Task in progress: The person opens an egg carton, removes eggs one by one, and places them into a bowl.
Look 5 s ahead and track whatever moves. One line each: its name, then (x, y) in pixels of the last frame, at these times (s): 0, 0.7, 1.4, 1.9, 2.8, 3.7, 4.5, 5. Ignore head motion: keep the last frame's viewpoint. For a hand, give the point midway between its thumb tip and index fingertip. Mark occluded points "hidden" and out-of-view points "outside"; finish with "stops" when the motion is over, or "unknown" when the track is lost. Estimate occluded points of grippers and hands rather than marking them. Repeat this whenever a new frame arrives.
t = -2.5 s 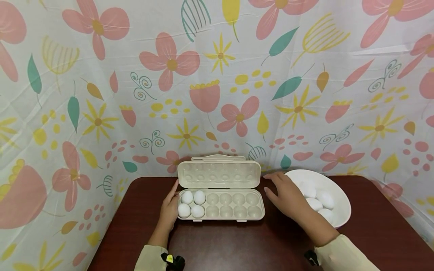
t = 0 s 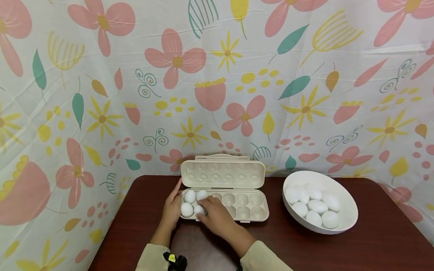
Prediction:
white egg: (199, 210) (199, 209) (209, 199) (225, 191) (266, 179) (296, 177) (305, 180) (303, 180)
right hand: (204, 209) (205, 207) (214, 198) (230, 190) (273, 178) (303, 176) (310, 179) (309, 179)

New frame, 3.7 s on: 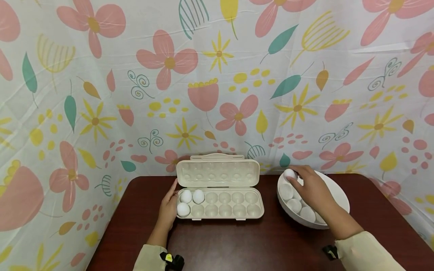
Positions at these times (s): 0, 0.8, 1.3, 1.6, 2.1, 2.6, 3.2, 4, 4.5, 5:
white egg: (290, 175) (299, 177) (296, 177) (296, 178) (295, 179) (294, 181) stops
right hand: (296, 173) (304, 175) (303, 176) (301, 177) (300, 177) (299, 179) (300, 180) (299, 173) (286, 174) (264, 179)

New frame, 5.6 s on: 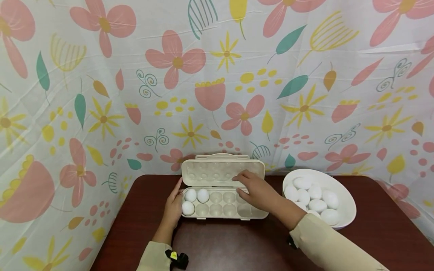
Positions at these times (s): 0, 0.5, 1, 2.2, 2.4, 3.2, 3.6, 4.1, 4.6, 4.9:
white egg: (203, 196) (203, 196) (202, 196) (201, 196) (200, 196) (210, 194) (223, 193) (238, 192) (259, 190) (271, 189)
right hand: (241, 186) (221, 193) (209, 197) (207, 195) (207, 195) (215, 194) (227, 193) (242, 192) (264, 189) (277, 187)

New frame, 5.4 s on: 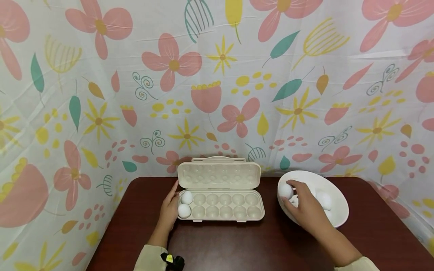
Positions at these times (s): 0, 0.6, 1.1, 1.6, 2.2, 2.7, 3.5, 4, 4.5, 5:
white egg: (285, 191) (300, 194) (301, 199) (301, 199) (302, 201) (302, 201) (304, 202) stops
right hand: (293, 190) (305, 193) (308, 198) (309, 200) (309, 200) (308, 199) (291, 189) (270, 191) (252, 195) (230, 199)

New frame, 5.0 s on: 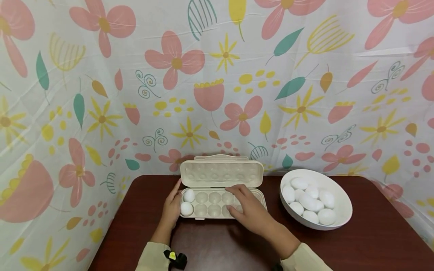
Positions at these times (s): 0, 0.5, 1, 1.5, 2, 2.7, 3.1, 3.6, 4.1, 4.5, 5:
white egg: (186, 209) (186, 209) (186, 209) (186, 208) (186, 208) (186, 208) (186, 208) (188, 206) (197, 201) (209, 198) (224, 194)
right hand: (232, 198) (216, 202) (200, 208) (194, 210) (192, 208) (192, 207) (192, 207) (194, 205) (202, 200) (214, 197) (230, 193)

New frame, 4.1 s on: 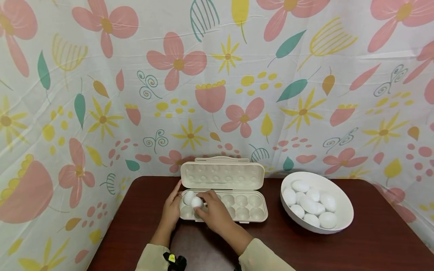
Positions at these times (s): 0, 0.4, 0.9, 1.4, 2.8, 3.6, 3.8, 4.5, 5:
white egg: (197, 202) (209, 200) (225, 196) (249, 189) (309, 189) (312, 191) (312, 191) (308, 190) (307, 190)
right hand: (202, 202) (215, 200) (230, 196) (255, 188) (316, 187) (319, 189) (319, 189) (314, 189) (313, 190)

